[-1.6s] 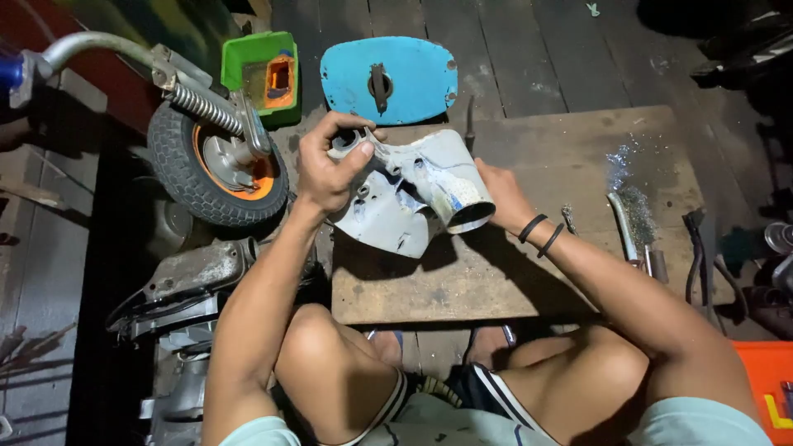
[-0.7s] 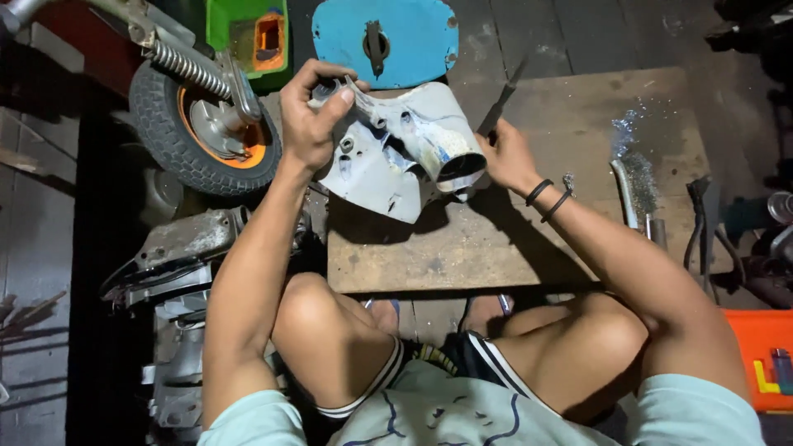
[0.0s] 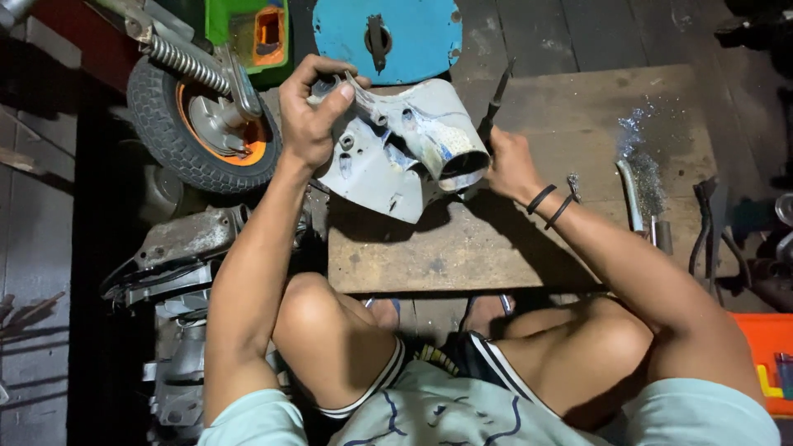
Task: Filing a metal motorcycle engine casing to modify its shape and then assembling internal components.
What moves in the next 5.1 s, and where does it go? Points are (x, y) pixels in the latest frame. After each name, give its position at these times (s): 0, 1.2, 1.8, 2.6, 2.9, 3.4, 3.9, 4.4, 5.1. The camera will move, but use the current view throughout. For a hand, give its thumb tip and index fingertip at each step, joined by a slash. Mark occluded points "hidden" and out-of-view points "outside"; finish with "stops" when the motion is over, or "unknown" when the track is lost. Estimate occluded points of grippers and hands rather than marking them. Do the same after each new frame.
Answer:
dark metal hand file: (487, 125) (496, 126) (476, 115) (495, 125) (489, 119) (486, 113) (484, 113) (472, 104) (478, 104)
right hand: (481, 160)/(477, 134) (487, 145)/(483, 128) (473, 156)/(475, 139) (478, 137)/(483, 133) (486, 158)/(481, 142) (499, 157)/(485, 140) (499, 156)/(480, 134) (483, 156)/(488, 149) (478, 156)/(477, 138)

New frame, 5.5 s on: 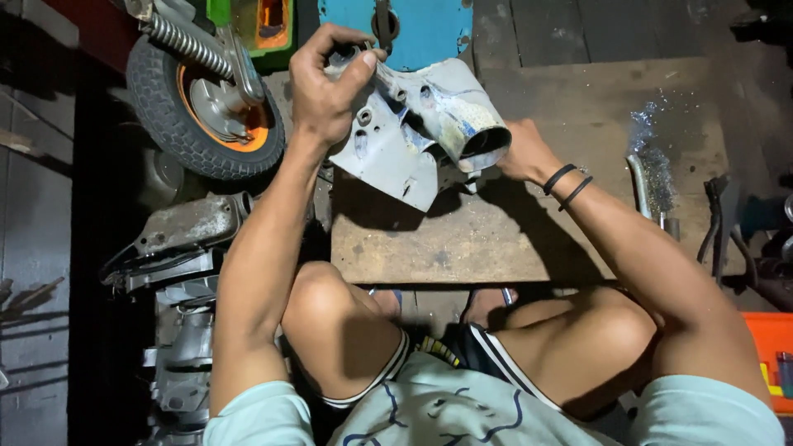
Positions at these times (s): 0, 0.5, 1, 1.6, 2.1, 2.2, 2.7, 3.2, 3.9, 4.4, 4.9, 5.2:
dark metal hand file: (478, 81) (495, 100) (489, 96) (488, 92) (483, 89) (485, 89) (478, 73) (481, 82) (485, 90) (483, 88) (480, 90) (480, 94)
left hand: (370, 62)/(373, 43) (378, 63)/(376, 47) (379, 65)/(377, 49) (379, 65)/(377, 48) (381, 67)/(378, 50) (383, 66)/(379, 50) (387, 74)/(387, 51) (384, 71)/(382, 52) stops
right hand: (494, 152)/(500, 144) (494, 151)/(487, 126) (487, 152)/(481, 130) (491, 154)/(485, 133) (486, 152)/(489, 136) (485, 152)/(488, 134) (486, 150)/(492, 133) (483, 154)/(489, 140) (487, 156)/(485, 138) (483, 156)/(488, 140) (484, 155)/(484, 140) (476, 149)/(475, 137)

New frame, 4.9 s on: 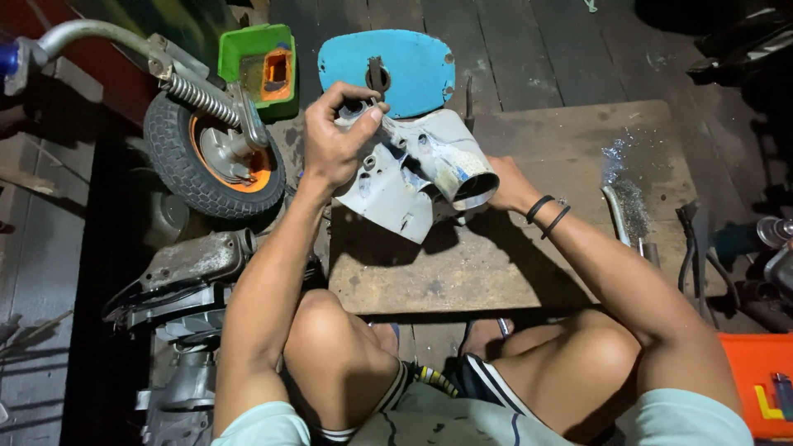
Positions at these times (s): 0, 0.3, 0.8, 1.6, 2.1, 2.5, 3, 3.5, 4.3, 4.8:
dark metal hand file: (470, 128) (470, 131) (470, 136) (474, 143) (483, 147) (484, 148) (482, 153) (482, 152) (501, 178) (488, 160)
right hand: (476, 186)/(476, 172) (469, 180)/(467, 169) (470, 182)/(466, 167) (474, 183)/(469, 170) (479, 187)/(470, 165) (482, 188)/(473, 167) (471, 185)/(474, 174) (477, 193)/(474, 171) (479, 198)/(483, 197) (479, 193)/(486, 197)

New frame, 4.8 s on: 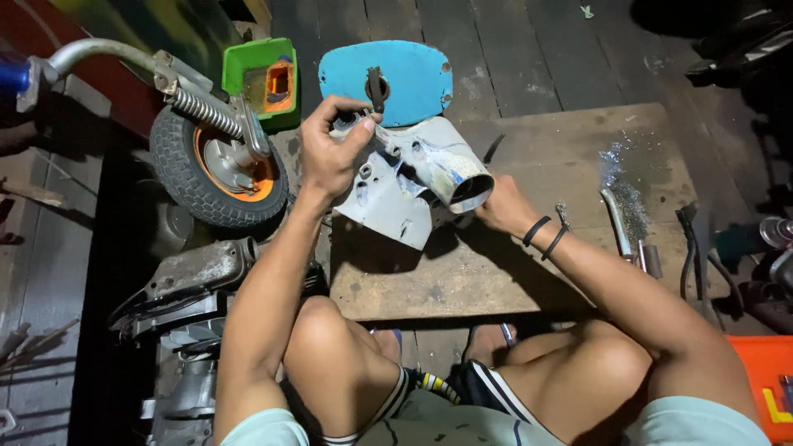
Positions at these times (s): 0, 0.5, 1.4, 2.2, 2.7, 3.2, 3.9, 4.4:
right hand: (476, 197)/(483, 201) (478, 193)/(482, 200) (478, 201)/(482, 196) (477, 200)/(480, 197) (482, 193)/(482, 194) (477, 193)/(480, 193) (471, 197)/(474, 186) (472, 202)/(478, 199)

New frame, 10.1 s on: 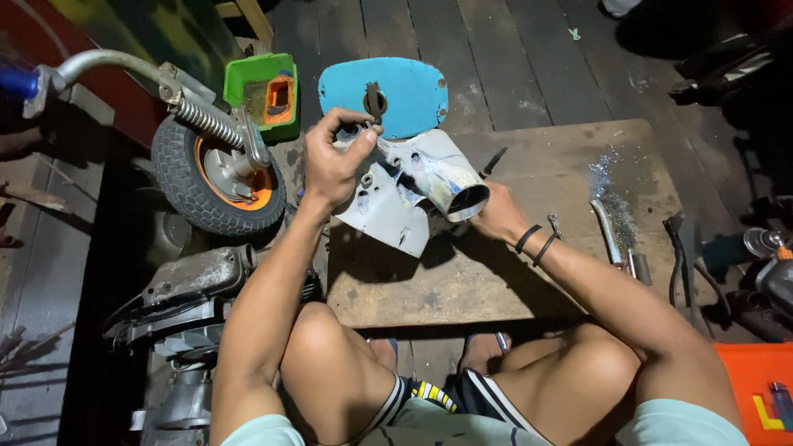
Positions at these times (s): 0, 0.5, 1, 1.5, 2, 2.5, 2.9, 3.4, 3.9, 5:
dark metal hand file: (484, 173) (493, 198) (494, 203) (490, 208) (492, 212) (488, 220) (489, 213) stops
right hand: (472, 206)/(472, 200) (466, 200)/(471, 205) (468, 204)/(468, 191) (468, 202)/(475, 196) (467, 199)/(467, 194) (460, 186)/(462, 174) (468, 206)/(475, 199) (466, 209)/(465, 196) (463, 208)/(462, 196) (466, 197)/(470, 200)

